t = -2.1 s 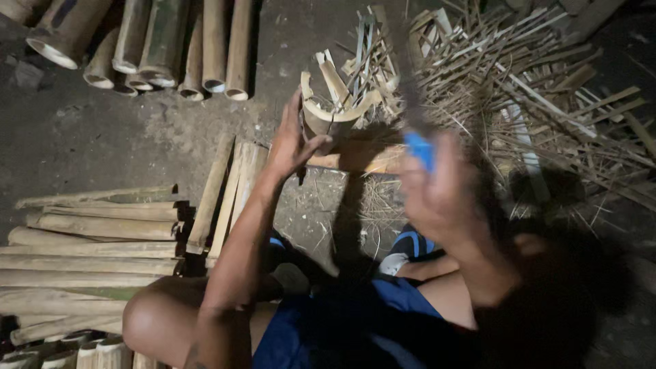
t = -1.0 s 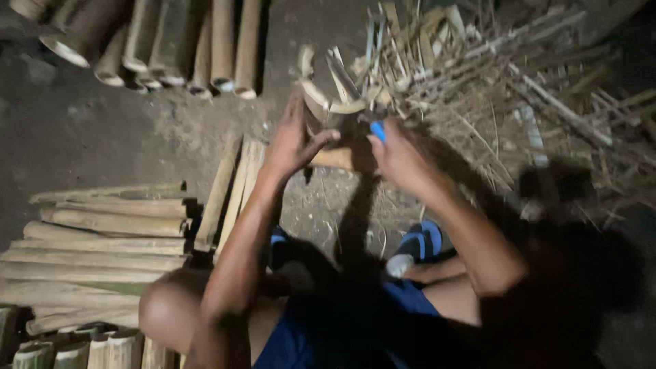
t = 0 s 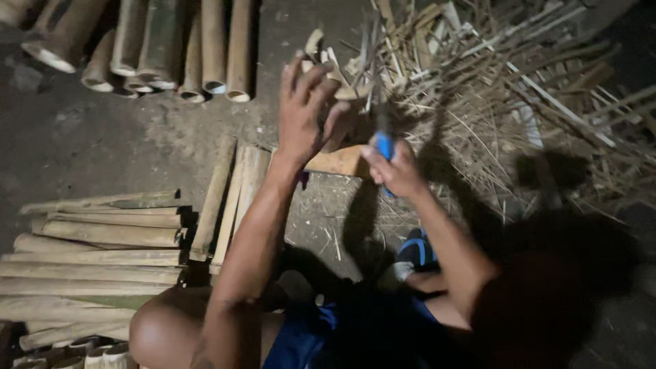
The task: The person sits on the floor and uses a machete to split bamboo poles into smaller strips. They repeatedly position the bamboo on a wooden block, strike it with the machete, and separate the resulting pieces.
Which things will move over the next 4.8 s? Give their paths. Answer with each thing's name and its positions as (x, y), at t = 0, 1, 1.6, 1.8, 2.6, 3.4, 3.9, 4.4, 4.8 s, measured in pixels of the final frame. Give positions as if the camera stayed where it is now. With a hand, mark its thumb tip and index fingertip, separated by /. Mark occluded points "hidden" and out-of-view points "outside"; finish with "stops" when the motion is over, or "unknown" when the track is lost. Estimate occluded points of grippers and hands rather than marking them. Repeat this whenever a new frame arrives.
machete with blue handle: (379, 103) hidden (370, 116) stops
split bamboo section: (336, 103) (321, 107) (309, 114) (351, 116) (445, 154) (371, 154) (314, 136) (278, 133) (313, 139)
narrow bamboo strip: hidden (358, 144) (396, 174) (365, 188) (546, 201) hidden hidden hidden hidden
pale bamboo strips: hidden hidden hidden hidden hidden hidden (335, 120) (390, 171) (364, 180)
left hand: (345, 104)/(333, 78) (335, 92)/(323, 92) (287, 89)/(288, 93) (372, 112)/(356, 112) (496, 139)/(478, 133) (423, 118)/(404, 114) (331, 91)/(319, 91) (239, 71)/(244, 72) (333, 68)/(325, 77)
right hand: (370, 153)/(376, 156) (347, 145)/(354, 136) (400, 184)/(408, 192) (355, 198)/(367, 202) (538, 172)/(542, 175) (358, 146)/(367, 140) (323, 135)/(340, 105) (445, 155)/(468, 147) (360, 151)/(385, 143)

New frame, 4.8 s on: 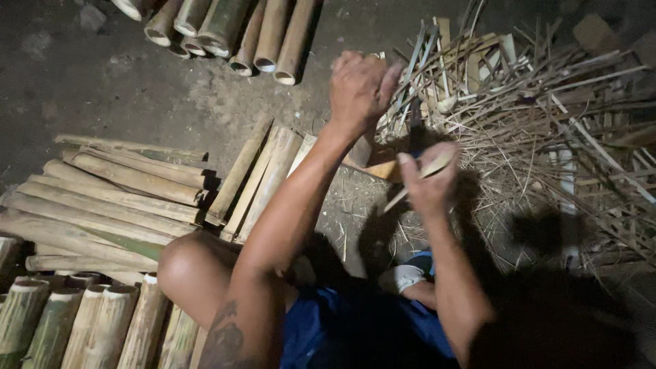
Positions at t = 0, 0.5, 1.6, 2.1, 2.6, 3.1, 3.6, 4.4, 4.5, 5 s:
machete with blue handle: (416, 123) (416, 123) (416, 123) (416, 123) (418, 120) (447, 104) (422, 92) (418, 92) (423, 108) (416, 101)
split bamboo section: (364, 128) (400, 133) (228, 46) (266, 53) (377, 82) (385, 109) (403, 130) (407, 133) (410, 135) (409, 121)
pale bamboo strips: (420, 176) (405, 149) (401, 142) (290, 176) (285, 182) stops
left hand: (404, 64)/(392, 71) (420, 91)/(426, 80) (244, 52)/(201, 25) (284, 65)/(252, 19) (395, 105)/(382, 56) (393, 128)/(396, 78) (407, 151)/(409, 109) (412, 152)/(410, 110) (410, 151)/(409, 112) (411, 142)/(403, 102)
right hand: (402, 152)/(430, 149) (425, 107)/(438, 93) (477, 107)/(501, 116) (339, 125)/(340, 128) (407, 167)/(418, 161) (432, 154)/(440, 145) (420, 172)/(431, 141) (420, 177)/(432, 151) (421, 175)/(433, 156) (420, 162)/(434, 146)

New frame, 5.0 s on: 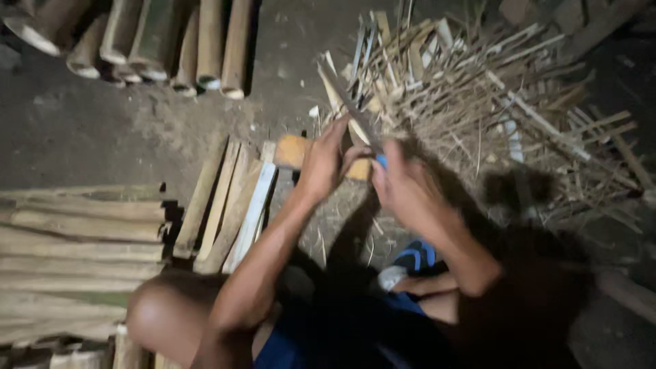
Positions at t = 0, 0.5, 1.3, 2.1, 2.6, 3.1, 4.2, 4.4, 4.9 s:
machete with blue handle: (357, 118) (366, 129) (361, 90) (321, 113) (319, 130) (320, 128) (347, 152) (351, 153) (293, 135)
split bamboo section: (359, 133) (356, 150) (352, 104) (339, 131) (283, 109) (298, 101) (282, 117) (287, 130) (301, 134)
tan bamboo offcut: hidden hidden hidden hidden hidden (327, 91) (431, 82) stops
left hand: (365, 152)/(349, 116) (329, 145)/(319, 113) (289, 26)/(258, 49) (301, 93)/(298, 72) (246, 102)/(252, 83) (292, 69)/(305, 69) (242, 91)/(233, 79) (254, 101)/(248, 98) (296, 119)/(287, 113)
right hand: (376, 170)/(386, 153) (380, 161)/(394, 132) (385, 146)/(393, 139) (352, 164)/(358, 155) (327, 194)/(335, 190) (332, 192)/(335, 183) (365, 198)/(372, 191) (371, 198)/(380, 189) (341, 183)/(342, 181)

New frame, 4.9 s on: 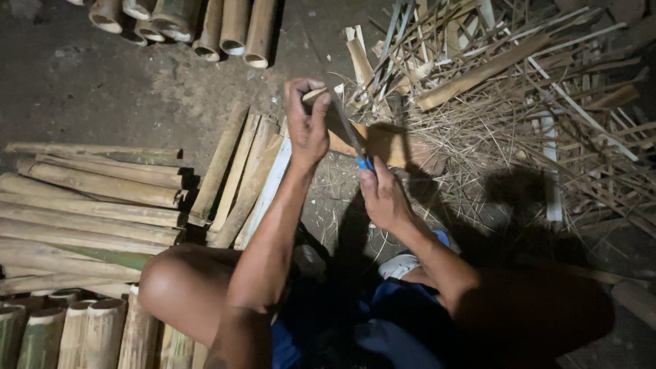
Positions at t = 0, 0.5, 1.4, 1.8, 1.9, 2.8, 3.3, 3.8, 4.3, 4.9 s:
machete with blue handle: (346, 125) (351, 130) (377, 151) (337, 138) (336, 140) (349, 144) (368, 149) (338, 133) (349, 127) (337, 124)
split bamboo section: (330, 115) (329, 117) (321, 126) (318, 120) (317, 120) (331, 119) (330, 117) (321, 113) (322, 105) (322, 104)
left hand: (327, 98)/(318, 90) (323, 100)/(317, 94) (293, 98)/(286, 89) (291, 97)/(284, 91) (290, 97)/(283, 91) (324, 107)/(315, 95) (322, 96)/(304, 88) (300, 87)/(293, 89) (307, 83)/(299, 83) (300, 73)/(293, 73)
right hand: (368, 172)/(367, 169) (364, 174)/(366, 173) (385, 181)/(389, 185) (349, 175)/(355, 167) (349, 175)/(355, 166) (364, 182)/(364, 176) (383, 181)/(384, 185) (357, 171)/(358, 167) (370, 176)/(371, 178) (358, 175)/(359, 177)

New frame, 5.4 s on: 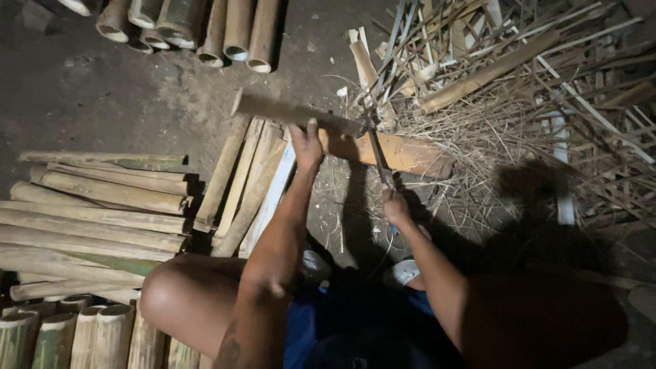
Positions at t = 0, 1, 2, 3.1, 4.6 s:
machete with blue handle: (377, 156) (379, 161) (379, 152) (339, 141) (386, 154)
split bamboo section: (299, 113) (314, 111) (312, 117) (316, 111) (311, 121)
left hand: (312, 112)/(287, 105) (307, 91)/(303, 89) (255, 81)/(275, 92) (302, 92)/(284, 85) (284, 102)/(244, 108)
right hand: (384, 187)/(383, 202) (386, 190)/(383, 203) (381, 183)/(383, 187) (362, 182)/(362, 181) (392, 186)/(395, 194)

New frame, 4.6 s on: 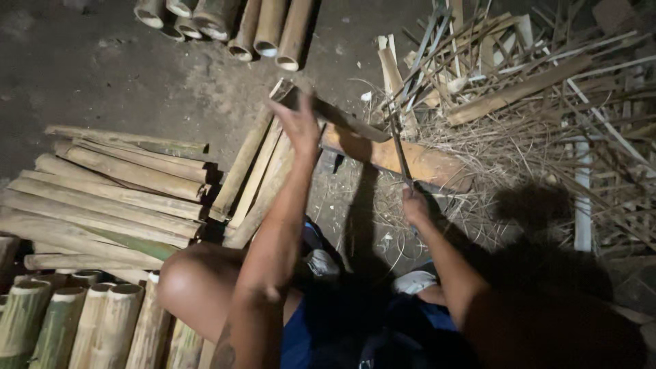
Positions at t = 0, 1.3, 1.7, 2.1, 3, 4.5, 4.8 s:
machete with blue handle: (400, 154) (294, 172) (291, 171) (289, 170) (393, 132) (443, 95) (434, 99)
split bamboo section: (330, 113) (140, 153) (122, 126) stops
brown bamboo slat: (241, 164) (241, 164) (241, 164) (244, 155) (321, 83) (433, 140) (436, 140)
left hand: (307, 90)/(266, 93) (223, 168)/(224, 166) (231, 172)/(222, 169) (242, 190)/(238, 187) (339, 112)/(322, 81) (428, 160)/(428, 113) (429, 152)/(421, 107)
right hand: (402, 186)/(404, 194) (318, 196)/(324, 210) (318, 198)/(324, 211) (311, 208)/(320, 214) (389, 184)/(388, 181) (444, 182)/(454, 153) (447, 173)/(461, 158)

